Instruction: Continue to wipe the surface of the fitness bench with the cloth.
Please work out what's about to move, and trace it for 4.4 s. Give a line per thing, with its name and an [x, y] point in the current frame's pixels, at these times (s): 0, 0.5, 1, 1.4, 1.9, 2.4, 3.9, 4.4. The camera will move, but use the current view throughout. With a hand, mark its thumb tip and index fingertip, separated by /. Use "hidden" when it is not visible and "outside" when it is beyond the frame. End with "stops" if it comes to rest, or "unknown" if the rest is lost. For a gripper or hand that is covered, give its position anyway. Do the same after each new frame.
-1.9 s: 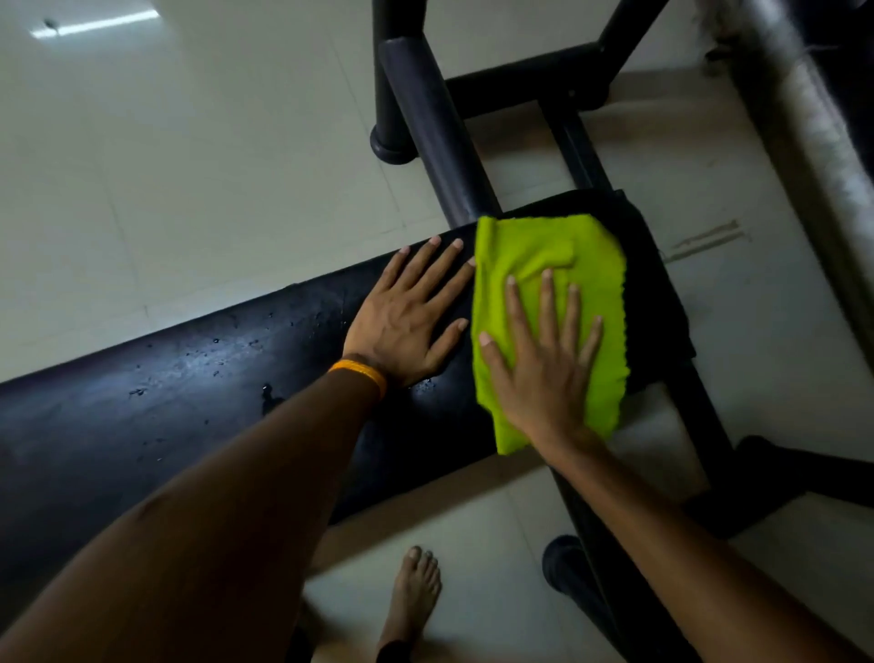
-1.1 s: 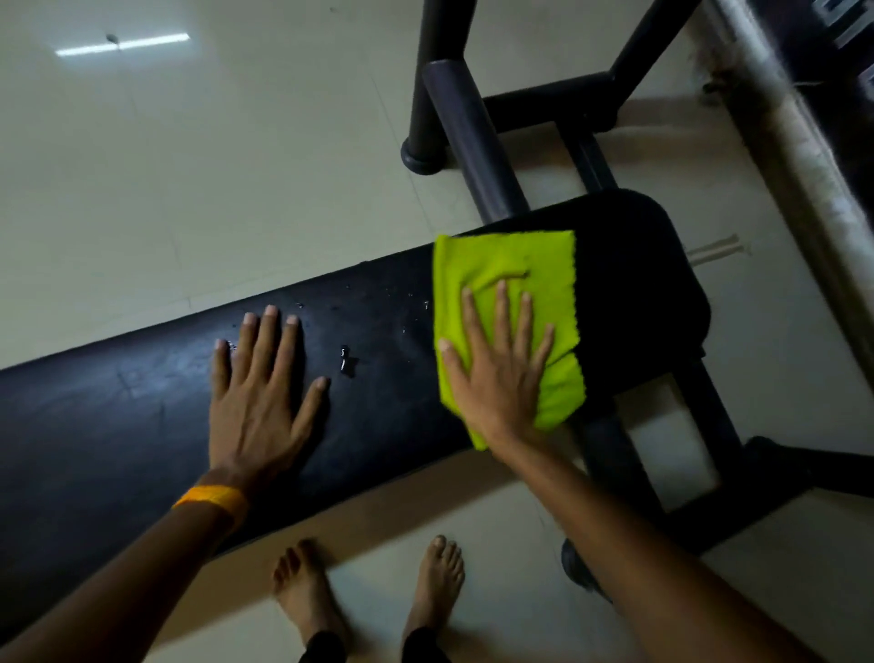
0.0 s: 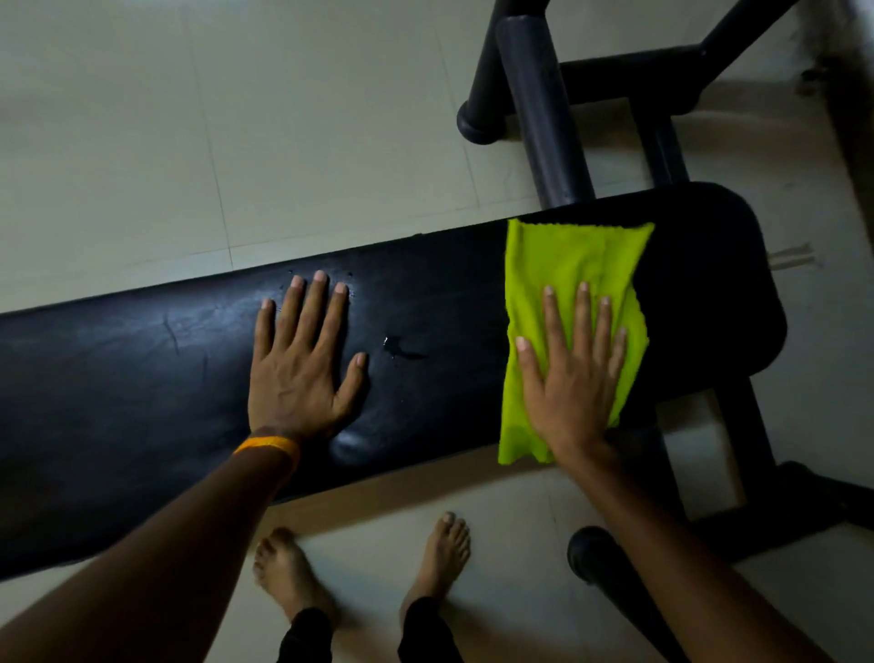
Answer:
lime green cleaning cloth: [571, 332] [494, 323] [446, 348] [451, 344] [449, 353] [429, 313] [312, 363] [364, 390]
left hand: [358, 351]/[334, 284] [358, 354]/[333, 289] [359, 351]/[333, 285] [360, 350]/[334, 287] [341, 350]/[323, 291] [248, 376]/[202, 310] [242, 375]/[195, 311] [246, 377]/[209, 313]
right hand: [527, 337]/[558, 293] [432, 314]/[462, 266] [402, 367]/[412, 315] [401, 362]/[412, 308] [399, 369]/[412, 307] [365, 291]/[386, 238] [242, 360]/[234, 302] [331, 396]/[313, 340]

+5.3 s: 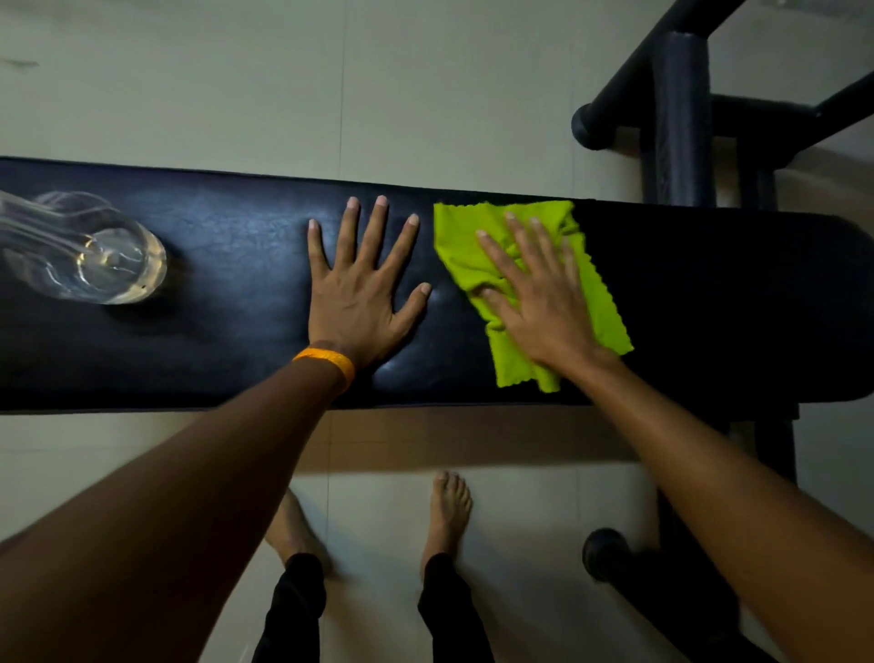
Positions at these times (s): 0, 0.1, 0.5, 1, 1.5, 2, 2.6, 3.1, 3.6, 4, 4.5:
lime green cleaning cloth: [530, 290] [574, 289] [503, 303] [488, 257] [512, 291] [419, 309] [322, 287] [327, 300] [278, 312] [239, 336] [323, 359]
left hand: [424, 283]/[408, 217] [426, 285]/[408, 220] [369, 316]/[332, 236] [366, 317]/[327, 237] [361, 312]/[326, 239] [253, 354]/[216, 296] [246, 356]/[215, 298] [145, 399]/[107, 343] [121, 360]/[77, 308] [123, 365]/[86, 314] [169, 411]/[151, 369]
right hand: [485, 286]/[489, 232] [533, 272]/[558, 229] [447, 307]/[442, 250] [450, 241]/[459, 194] [481, 272]/[510, 233] [364, 296]/[390, 245] [282, 306]/[260, 252] [302, 316]/[289, 255] [267, 327]/[254, 273] [229, 393]/[209, 341] [336, 342]/[341, 318]

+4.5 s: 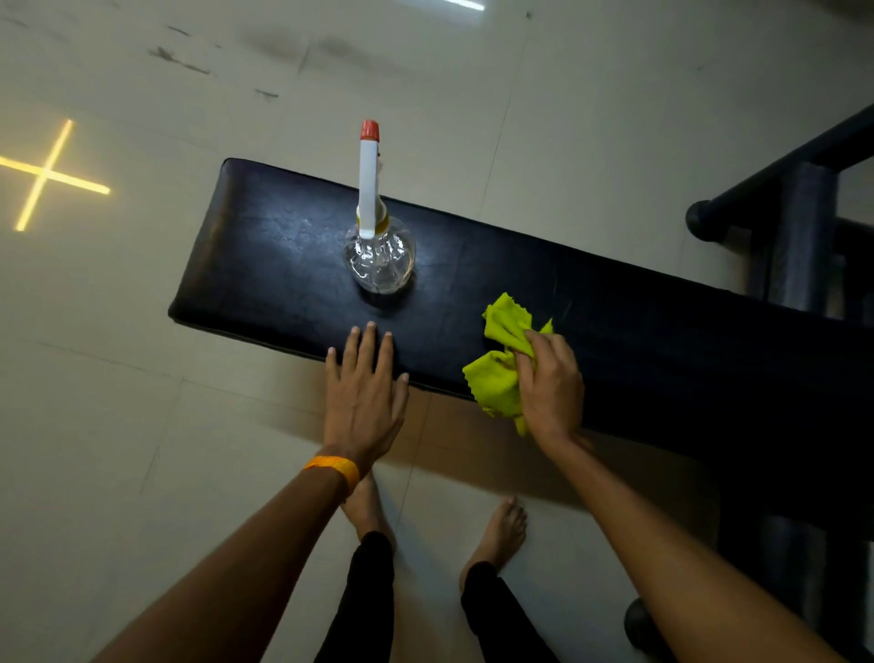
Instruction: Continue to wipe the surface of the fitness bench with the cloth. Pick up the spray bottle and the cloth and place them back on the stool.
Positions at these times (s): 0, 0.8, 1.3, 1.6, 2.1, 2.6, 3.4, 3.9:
lime green cleaning cloth: [505, 362] [551, 295] outside hidden hidden hidden hidden hidden
clear spray bottle with white and red trigger: [377, 232] [392, 229] [815, 189] hidden hidden hidden hidden hidden
left hand: [402, 372]/[383, 339] [425, 202]/[391, 161] outside unknown
right hand: [523, 353]/[524, 336] [561, 273]/[566, 258] outside unknown

